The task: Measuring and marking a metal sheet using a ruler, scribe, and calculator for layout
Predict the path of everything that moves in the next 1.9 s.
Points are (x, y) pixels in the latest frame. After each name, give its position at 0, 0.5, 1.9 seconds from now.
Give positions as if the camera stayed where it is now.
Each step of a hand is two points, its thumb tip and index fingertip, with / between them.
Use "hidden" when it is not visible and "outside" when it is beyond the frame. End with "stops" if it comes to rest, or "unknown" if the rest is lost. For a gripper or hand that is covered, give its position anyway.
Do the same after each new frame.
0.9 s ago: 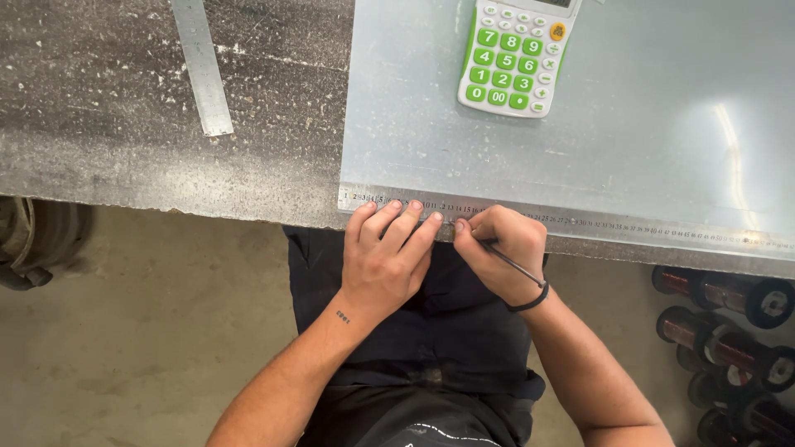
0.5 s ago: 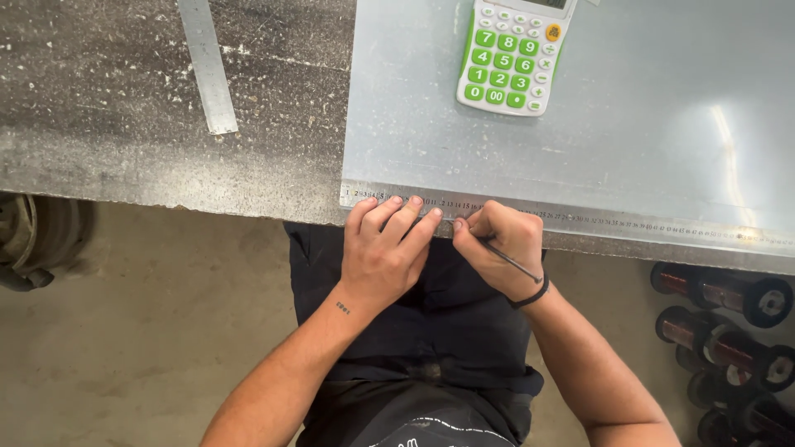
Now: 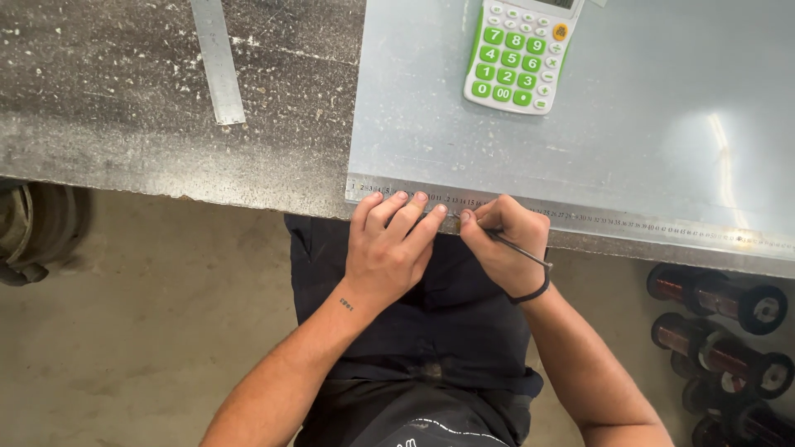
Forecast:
thin dark metal scribe: (507, 242) (503, 246) (555, 244)
right hand: (463, 211)/(484, 231) (462, 218)/(481, 232) (517, 230)/(507, 221)

